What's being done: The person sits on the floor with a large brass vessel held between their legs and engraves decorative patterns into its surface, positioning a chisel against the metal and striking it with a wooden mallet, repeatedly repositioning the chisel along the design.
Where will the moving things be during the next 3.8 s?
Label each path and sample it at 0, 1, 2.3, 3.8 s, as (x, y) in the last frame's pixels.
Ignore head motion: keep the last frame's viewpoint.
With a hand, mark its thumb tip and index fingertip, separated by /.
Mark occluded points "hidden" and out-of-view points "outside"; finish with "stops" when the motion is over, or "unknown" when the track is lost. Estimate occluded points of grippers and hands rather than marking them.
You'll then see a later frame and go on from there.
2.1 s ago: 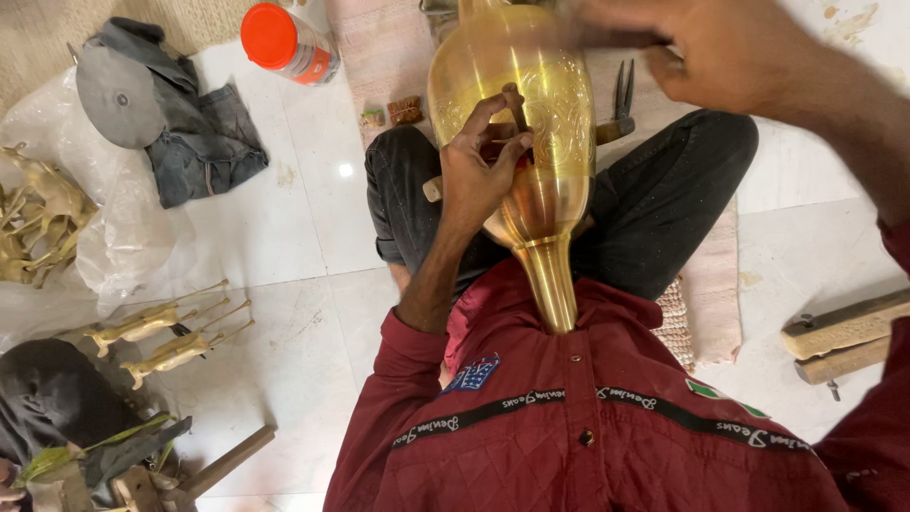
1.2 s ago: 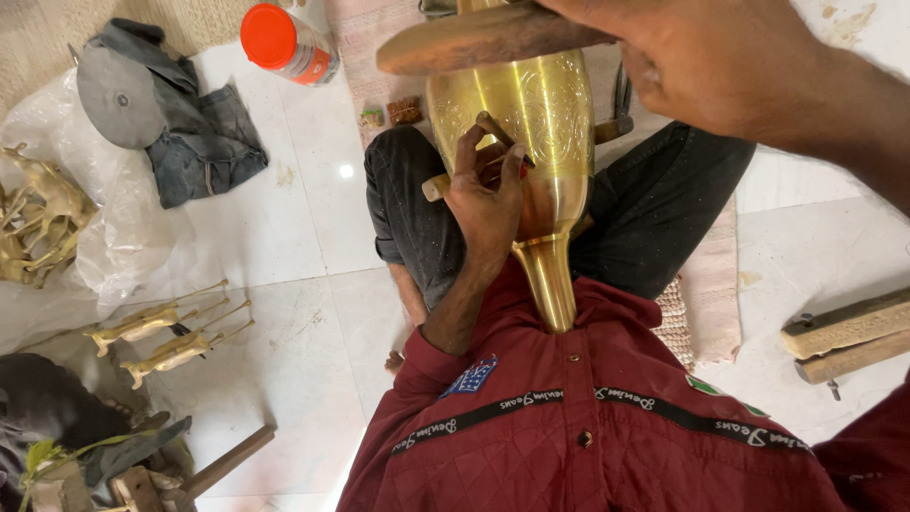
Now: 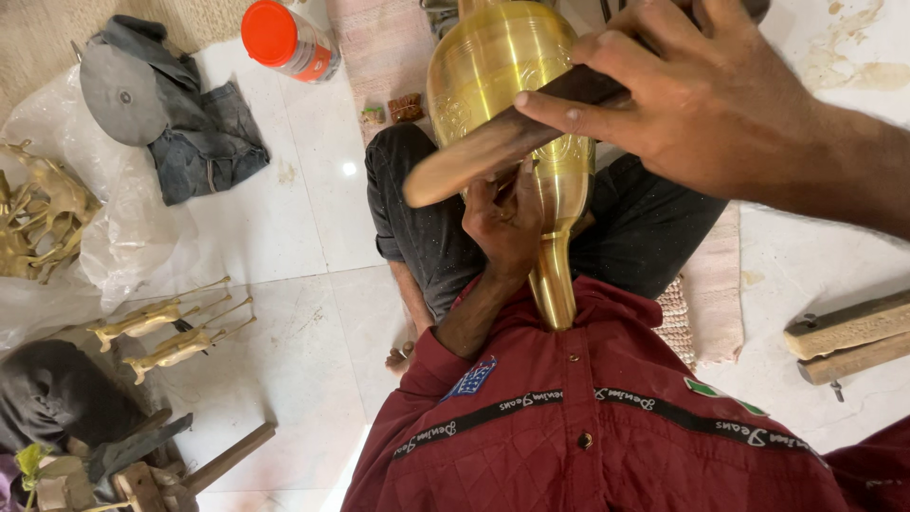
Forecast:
small metal chisel: hidden (511, 142) (523, 139) (539, 109)
flat wooden mallet stick: (569, 97) (578, 74) (621, 67) (647, 84)
left hand: (527, 170)/(507, 153) (525, 157)/(515, 137) (531, 153)/(516, 120) (536, 133)/(539, 78)
right hand: (604, 117)/(533, 104) (638, 84)/(575, 53) (687, 75)/(618, 39) (687, 122)/(672, 72)

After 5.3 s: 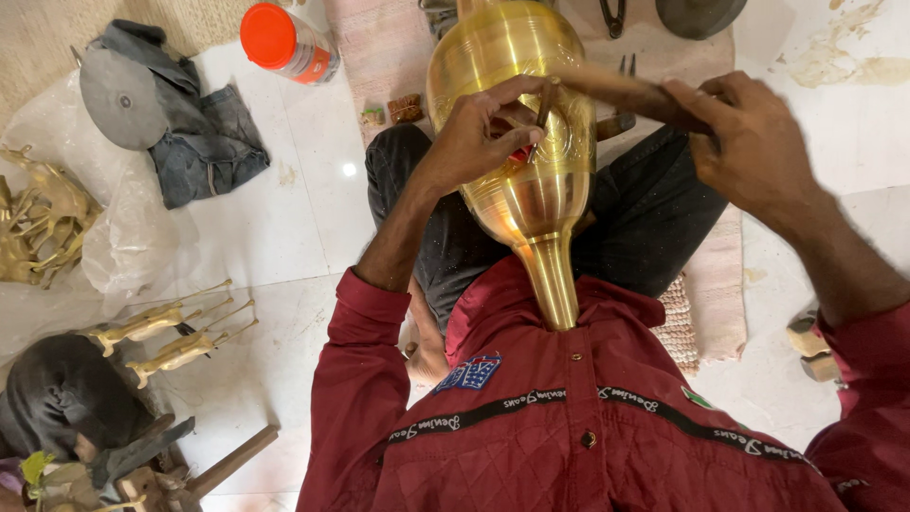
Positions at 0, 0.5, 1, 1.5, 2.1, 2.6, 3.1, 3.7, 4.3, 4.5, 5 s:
small metal chisel: (543, 110) (534, 104) (509, 113) (382, 141) (426, 25) (481, 43) (554, 66) (565, 83) (539, 59) (518, 59) (487, 71)
flat wooden mallet stick: (651, 101) (665, 29) (620, 36) (663, 89) (603, 177) (680, 139) (634, 103) (705, 53) (638, 9) outside outside
left hand: (537, 134)/(542, 83) (533, 136)/(533, 88) (522, 137)/(504, 99) (398, 147)/(378, 135) (431, 11)/(451, 33) (441, 31)/(440, 22) (537, 91)/(559, 56) (544, 103)/(574, 77) (531, 89)/(541, 57) (519, 91)/(518, 60) (500, 91)/(480, 60)
right hand: (690, 133)/(674, 89) (686, 60)/(667, 3) (688, 31)/(639, 1) (645, 157)/(655, 119) (595, 178)/(565, 178) (646, 184)/(665, 148) (671, 147)/(665, 87) (699, 118)/(714, 46) (676, 44)/outside (666, 4)/outside outside

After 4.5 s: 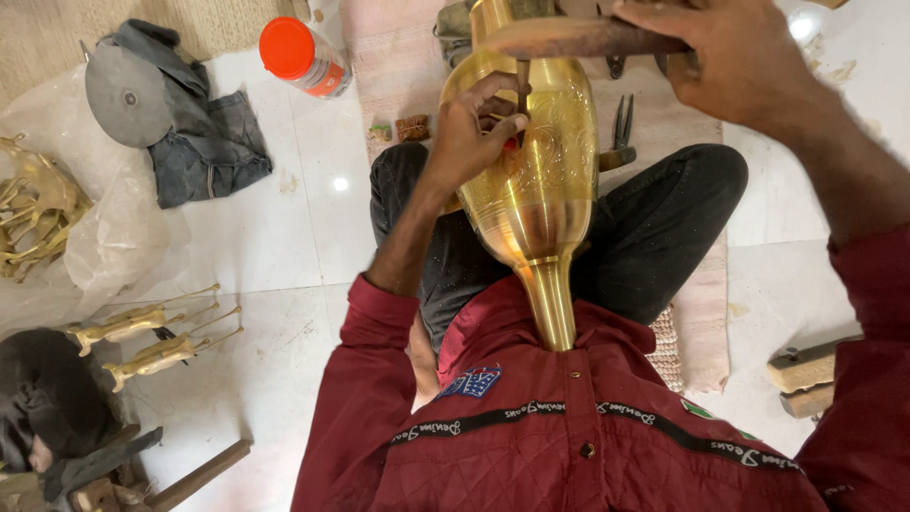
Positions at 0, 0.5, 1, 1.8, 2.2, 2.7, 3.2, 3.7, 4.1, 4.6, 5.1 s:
small metal chisel: (522, 90) (492, 99) (500, 109) (520, 101) (552, 105) (575, 133) (412, 63) (440, 53) stops
flat wooden mallet stick: (604, 37) (592, 26) (612, 53) (610, 37) (709, 72) (670, 153) (620, 260) (607, 257) stops
left hand: (521, 120)/(522, 91) (504, 118)/(486, 88) (515, 130)/(490, 93) (525, 128)/(520, 87) (541, 131)/(554, 90) (549, 133)/(585, 109) (417, 53)/(430, 63) (440, 50)/(451, 69) (439, 50)/(454, 61) (440, 51)/(461, 55) (438, 48)/(461, 50)
right hand: (664, 52)/(635, 10) (668, 39)/(630, 10) (660, 51)/(624, 30) (683, 49)/(662, 21) (712, 112)/(694, 51) (693, 206)/(699, 157) (606, 284)/(639, 247) (576, 248)/(539, 250) (527, 276)/(518, 264) (509, 273)/(546, 238) (516, 274)/(515, 254)

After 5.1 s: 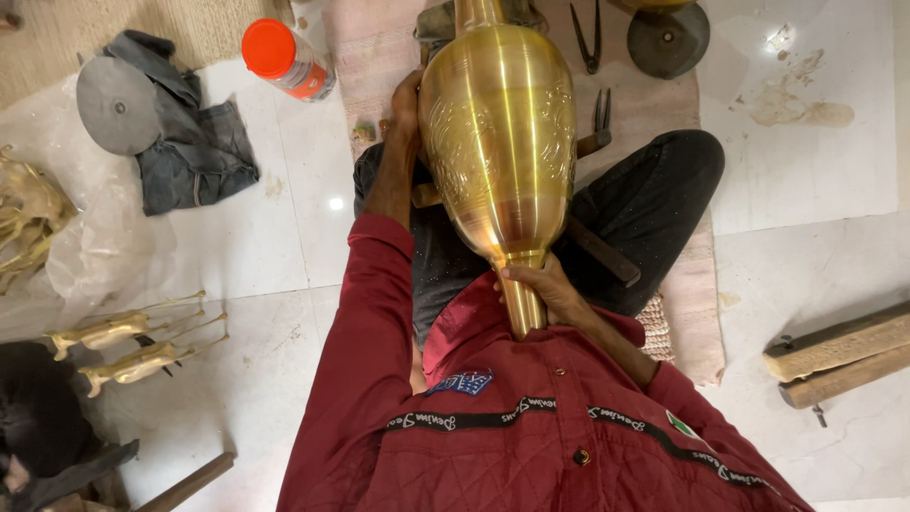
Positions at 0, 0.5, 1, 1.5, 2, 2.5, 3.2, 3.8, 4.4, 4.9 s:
small metal chisel: (424, 60) (417, 62) (414, 68) (412, 73) (409, 75) (466, 70) (582, 116) (581, 128) (582, 144) (584, 141)
flat wooden mallet stick: (591, 246) (591, 246) (591, 246) (591, 246) (591, 246) (585, 246) (606, 216) (603, 203) (648, 195) (665, 188)
left hand: (423, 53)/(445, 55) (416, 64)/(438, 65) (411, 63)/(433, 71) (410, 67)/(433, 77) (411, 66)/(425, 82) (471, 78)/(474, 59) (556, 126)/(590, 106) (548, 138)/(580, 130) (550, 149)/(583, 147) (551, 146)/(584, 139)
right hand: (505, 272)/(504, 253) (509, 274)/(510, 251) (508, 278)/(509, 254) (509, 283)/(513, 257) (510, 283)/(514, 261) (571, 260)/(586, 224) (600, 274)/(625, 224) (600, 267)/(621, 214) (610, 253)/(653, 208) (608, 242)/(651, 199)

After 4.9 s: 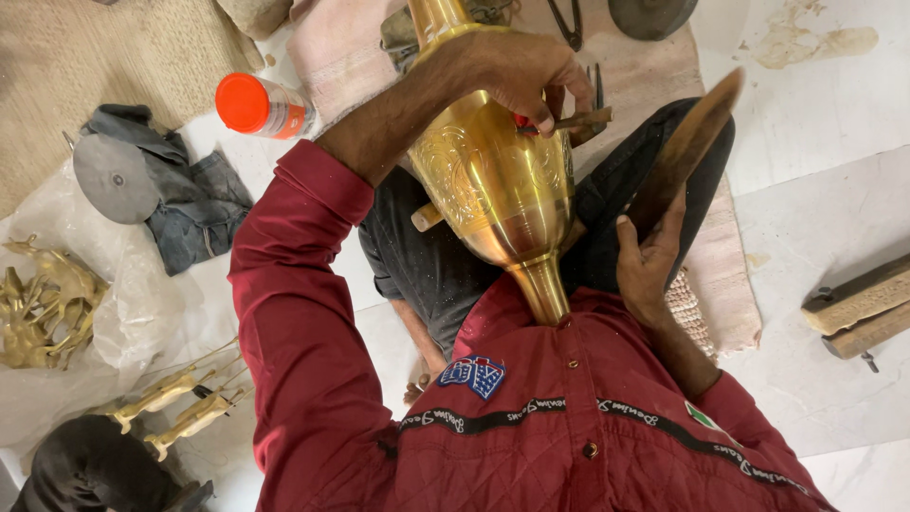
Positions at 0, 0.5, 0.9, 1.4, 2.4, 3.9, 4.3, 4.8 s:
small metal chisel: (580, 121) (582, 109) (583, 105) (580, 96) (575, 86) (562, 77) (560, 75) (552, 72)
flat wooden mallet stick: (674, 168) (637, 157) (661, 177) (651, 144) (699, 99) (676, 83) (644, 71) (667, 66)
left hand: (546, 134)/(580, 118) (551, 125)/(583, 101) (550, 124)/(583, 103) (548, 114)/(578, 92) (548, 104)/(574, 73) (538, 104)/(561, 68) (534, 101)/(555, 68) (532, 100)/(550, 67)
right hand: (623, 219)/(662, 168) (632, 207)/(675, 155) (638, 205)/(681, 149) (643, 196)/(682, 134) (665, 163)/(697, 96) (671, 129)/(693, 57) (676, 121)/(684, 57) (676, 106)/(690, 33)

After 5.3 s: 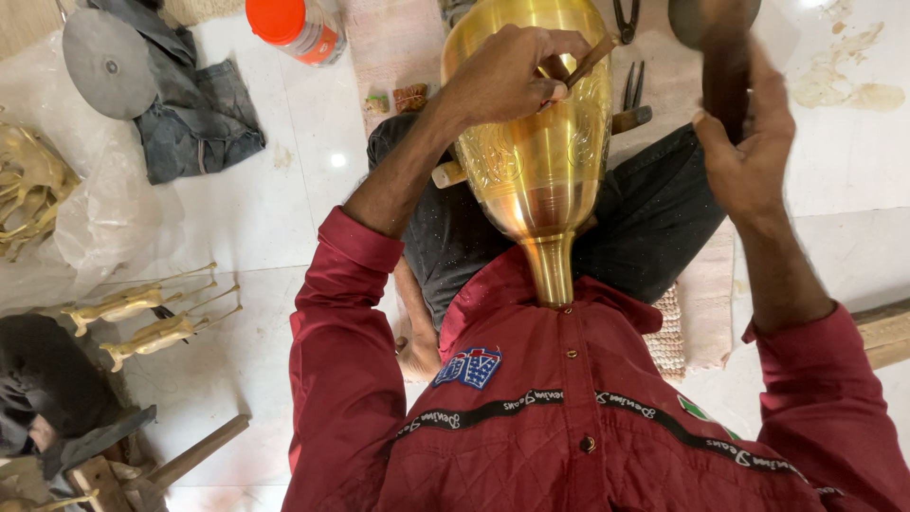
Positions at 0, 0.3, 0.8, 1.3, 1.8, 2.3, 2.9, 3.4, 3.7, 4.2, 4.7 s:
small metal chisel: (587, 64) (586, 61) (581, 60) (574, 59) (568, 57) (558, 62) (552, 66) (547, 70) (542, 81) stops
flat wooden mallet stick: (725, 74) (723, 67) (695, 69) (668, 50) (669, 37) (703, 35) (639, 29) (630, 27) (692, 26) (671, 30) (602, 32)
left hand: (566, 88)/(587, 58) (564, 88)/(585, 58) (558, 87)/(579, 53) (552, 87)/(570, 51) (551, 88)/(567, 53) (546, 93)/(561, 58) (545, 97)/(551, 57) (542, 102)/(550, 64) (539, 114)/(540, 75) stops
right hand: (707, 118)/(738, 46) (703, 118)/(723, 49) (704, 107)/(719, 38) (714, 96)/(707, 28) (707, 84)/(711, 5) (712, 70)/outside (705, 56)/outside (698, 56)/outside (696, 50)/outside (686, 56)/outside (678, 53)/(630, 5)

